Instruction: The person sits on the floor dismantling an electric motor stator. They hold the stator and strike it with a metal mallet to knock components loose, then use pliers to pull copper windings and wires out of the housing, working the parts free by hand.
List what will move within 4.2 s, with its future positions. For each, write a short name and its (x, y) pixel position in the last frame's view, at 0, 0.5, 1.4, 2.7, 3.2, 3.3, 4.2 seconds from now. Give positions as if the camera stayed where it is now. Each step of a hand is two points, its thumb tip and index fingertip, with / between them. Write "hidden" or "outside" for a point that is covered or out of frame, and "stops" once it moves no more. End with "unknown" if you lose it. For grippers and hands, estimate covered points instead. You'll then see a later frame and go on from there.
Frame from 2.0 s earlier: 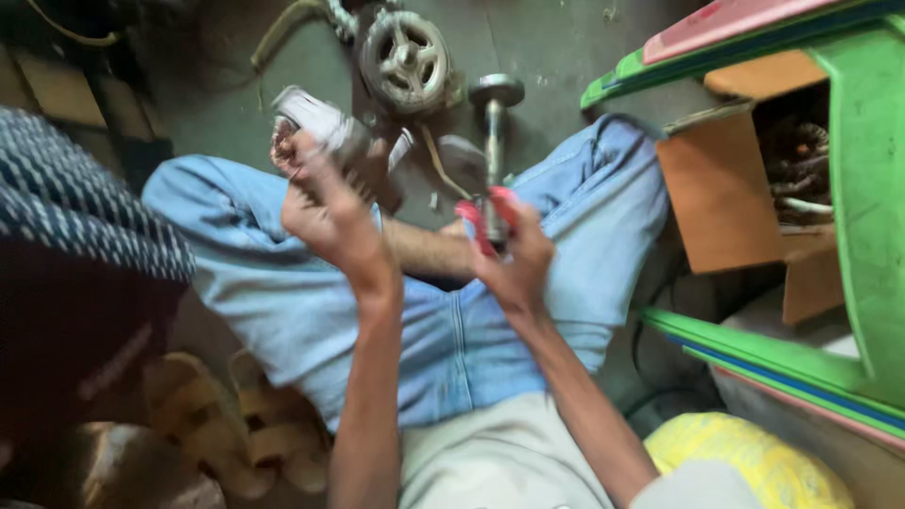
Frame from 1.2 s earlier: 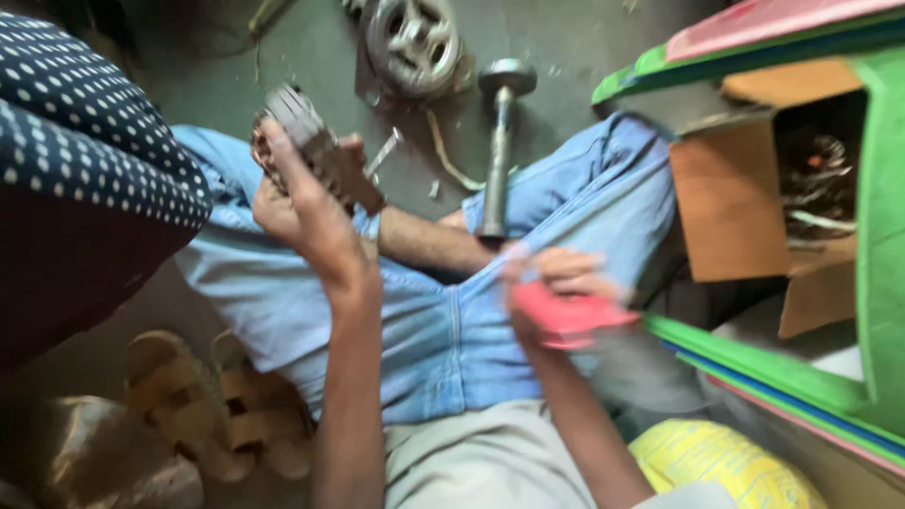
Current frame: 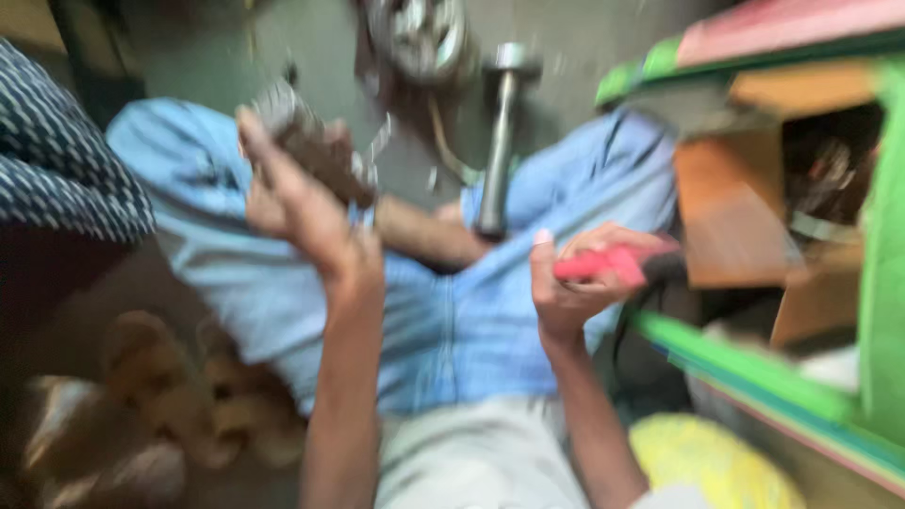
motor stator with copper windings: (308, 144) (357, 130) (363, 128) (391, 258) (409, 421) (411, 421) (412, 395)
red-handled pliers: (622, 264) (483, 182) (485, 171) (535, 208) (532, 201) (529, 202) hidden
left hand: (249, 128)/(301, 124) (326, 108)/(352, 125) (325, 103)/(365, 110) (228, 134)/(382, 158) (173, 244)/(323, 357) (181, 257)/(331, 378) (91, 277)/(321, 368)
right hand: (509, 225)/(535, 214) (492, 216)/(523, 200) (505, 224)/(527, 203) (507, 244)/(543, 238) (520, 246)/(544, 233) (517, 245)/(541, 234) (524, 392)/(507, 362)

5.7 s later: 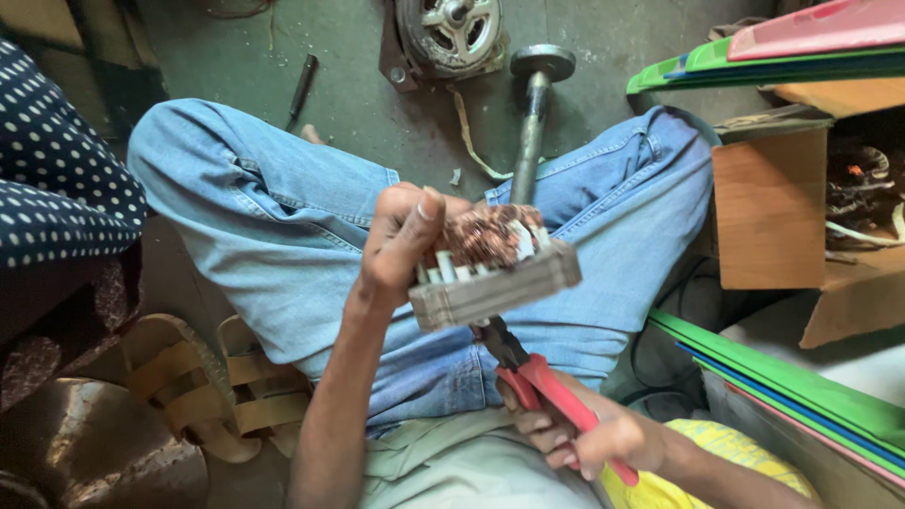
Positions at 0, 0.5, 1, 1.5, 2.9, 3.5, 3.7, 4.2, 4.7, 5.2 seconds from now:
motor stator with copper windings: (492, 269) (387, 142) (403, 56) (439, 1) outside outside outside outside outside outside
red-handled pliers: (534, 382) (566, 227) (579, 27) stops
metal mallet with disc head: (533, 124) (533, 124) (533, 124) (533, 124) (618, 80) (544, 43) (535, 51) (600, 33) (615, 101) (623, 152)
left hand: (424, 208)/(464, 251) (306, 97)/(354, 126) (325, 22)/(381, 12) outside outside outside outside outside outside outside
right hand: (591, 462)/(510, 404) (564, 271)/(550, 227) (497, 121)/(540, 38) (452, 79)/(466, 51) (548, 101)/(560, 61) (522, 94)/(548, 68) (498, 79)/(522, 58) (544, 71)/(570, 73) (581, 135)/(606, 139) (565, 178)/(591, 204)

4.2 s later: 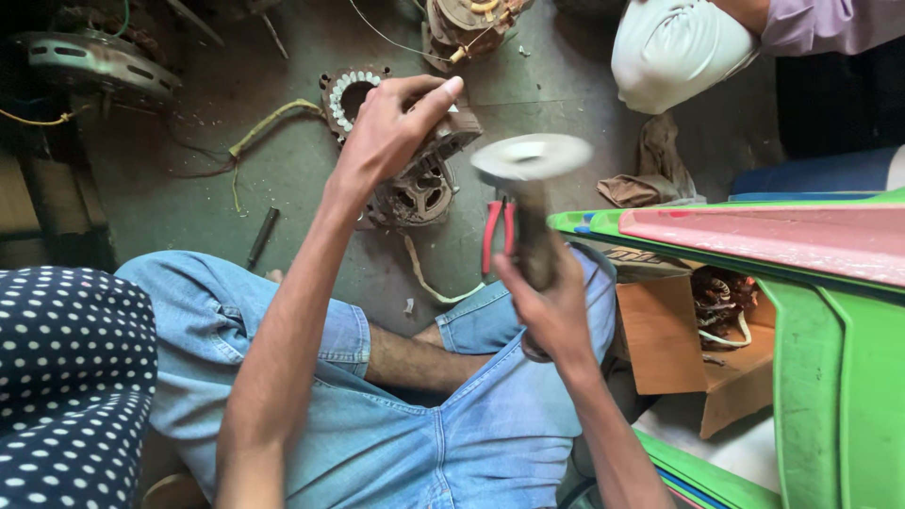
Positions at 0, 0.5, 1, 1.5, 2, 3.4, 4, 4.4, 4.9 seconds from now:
motor stator with copper windings: (441, 134) (428, 103) (410, 116) (408, 132) (411, 129) (403, 142) (405, 127) (407, 127) (395, 136)
metal mallet with disc head: (533, 226) (544, 264) (553, 302) (545, 274) (504, 274) (543, 278) (489, 274) (623, 296) (622, 326)
left hand: (453, 86)/(445, 86) (455, 76)/(419, 49) (358, 23)/(413, 77) (405, 42)/(405, 89) (423, 47)/(391, 103) (432, 108)/(414, 109) (447, 96)/(434, 84) (436, 80)/(432, 77) (418, 90)/(413, 82)
right hand: (497, 258)/(515, 257) (523, 294)/(541, 297) (512, 327)/(533, 347) (511, 304)/(527, 318) (496, 308)/(507, 273) (515, 307)/(530, 323) (475, 307)/(491, 303) (568, 322)/(582, 342) (562, 351)/(579, 371)

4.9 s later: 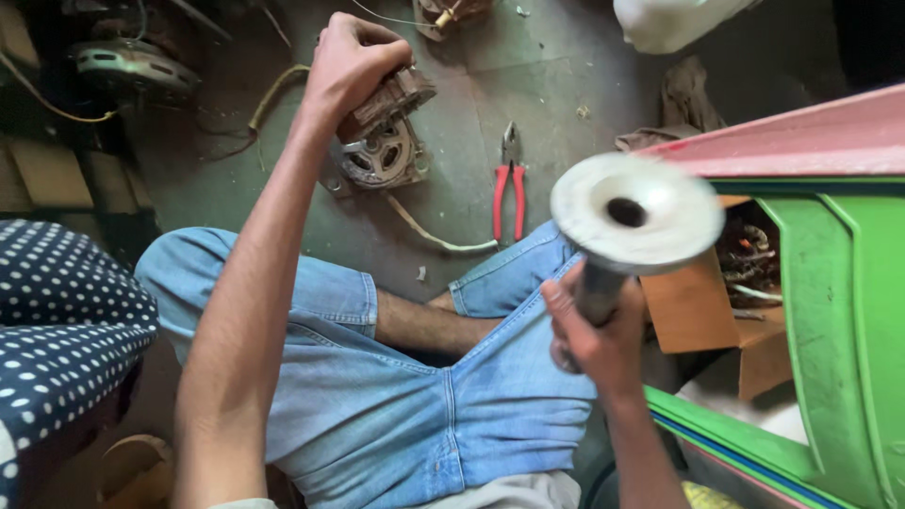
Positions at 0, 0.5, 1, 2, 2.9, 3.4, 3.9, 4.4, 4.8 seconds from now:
motor stator with copper windings: (387, 102) (390, 97) (396, 97) (394, 74) (396, 191) (413, 279) (421, 315) (414, 300) (477, 328)
metal mallet with disc head: (612, 262) (568, 280) (694, 267) (474, 198) (541, 309) (529, 426) (543, 455) (549, 307) (538, 255)
left hand: (401, 53)/(401, 48) (435, 30)/(406, 41) (414, 50)/(407, 54) (414, 32)/(407, 16) (309, 142)/(376, 136) (340, 226)/(376, 230) (347, 243)/(381, 249) (336, 317)/(391, 242) (397, 367)/(454, 283)
right hand: (547, 287)/(566, 306) (523, 307)/(535, 318) (580, 281)/(586, 261) (482, 216)/(489, 244) (567, 309)/(522, 354) (548, 469)/(496, 476) (544, 448)/(504, 455) (534, 359)/(506, 342) (506, 307)/(496, 291)

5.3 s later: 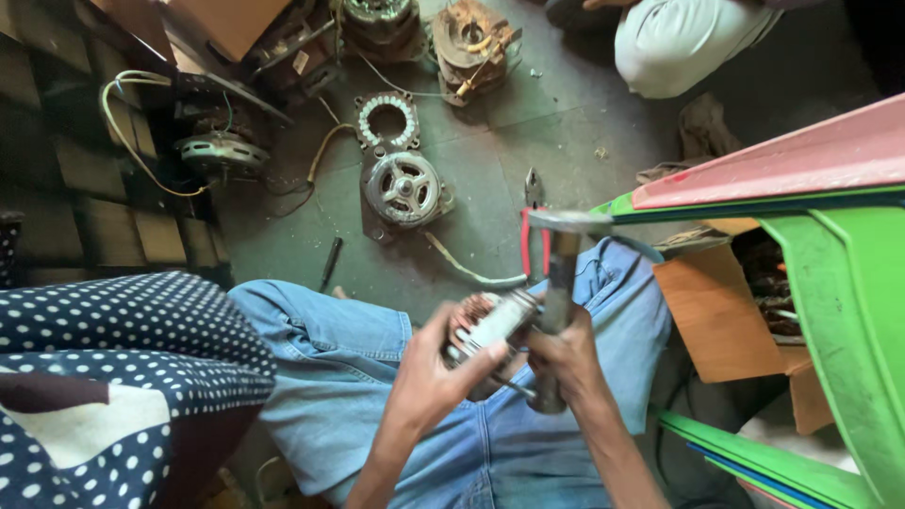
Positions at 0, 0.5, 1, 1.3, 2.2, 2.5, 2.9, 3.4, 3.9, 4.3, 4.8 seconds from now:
motor stator with copper windings: (491, 332) (357, 181) (377, 184) (379, 183) (377, 189) (368, 189) (376, 190) (357, 204) (355, 241) (375, 258) (397, 259)
metal mallet with disc head: (560, 290) (513, 231) (513, 261) (587, 294) (501, 274) (517, 269) (498, 257) (517, 289) (525, 270) (474, 260) (474, 260)
left hand: (497, 353)/(479, 323) (325, 167)/(336, 177) (344, 159)/(357, 174) (348, 156)/(367, 169) (345, 145)/(370, 169) (342, 151)/(362, 168) (332, 141)/(348, 166) (292, 166)/(344, 173) (272, 211)/(348, 203) (300, 234)/(373, 219) (338, 234)/(365, 253)
right hand: (519, 335)/(524, 315) (479, 279)/(482, 247) (522, 278)/(508, 296) (533, 306)/(514, 300) (509, 294)/(519, 323) (472, 299)/(478, 287) (502, 287)/(508, 310) (525, 300)/(521, 333) (520, 286)/(530, 282) (461, 277)/(444, 284) (452, 284)/(455, 309)

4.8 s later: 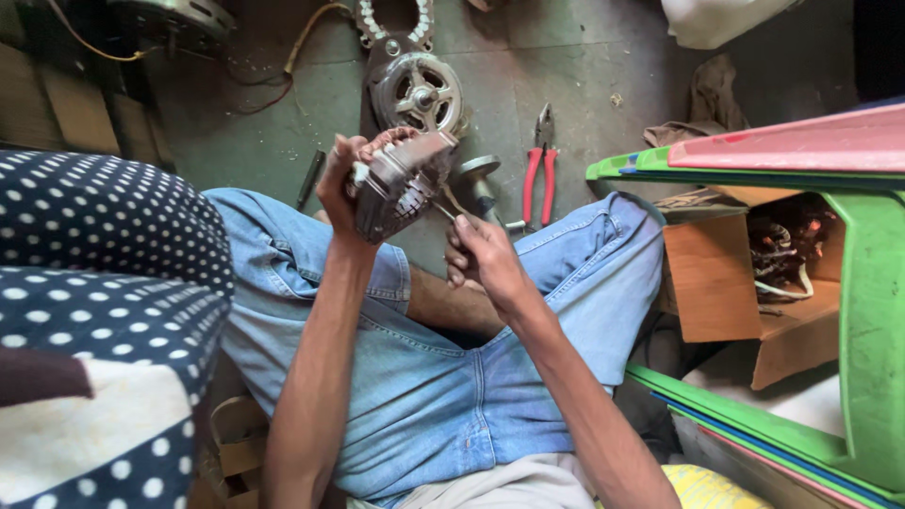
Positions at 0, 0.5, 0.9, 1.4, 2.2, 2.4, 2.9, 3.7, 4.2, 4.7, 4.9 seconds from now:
motor stator with copper windings: (400, 181) (412, 171) (422, 171) (404, 190) (464, 221) (463, 237) (409, 197) (417, 101) (411, 104) (413, 80) (425, 80)
metal mallet with disc head: (482, 195) (482, 195) (482, 195) (482, 195) (482, 195) (482, 195) (482, 195) (482, 195) (466, 209) (509, 205) (625, 207)
left hand: (332, 141)/(363, 169) (356, 128)/(402, 140) (379, 133)/(416, 146) (350, 148)/(374, 193) (399, 210)/(431, 199) (402, 225)/(433, 211) (450, 219)/(375, 155) (445, 147)/(384, 51) (436, 129)/(351, 66) (403, 71)/(409, 32) (414, 70)/(419, 39)
right hand: (460, 218)/(458, 246) (468, 210)/(466, 240) (464, 197)/(467, 237) (454, 259)/(468, 247) (514, 235)/(499, 206) (515, 236)/(487, 230) (472, 197)/(436, 209) (465, 156)/(401, 155) (459, 247)/(482, 225) (499, 242)/(522, 209) (586, 225)/(556, 229)

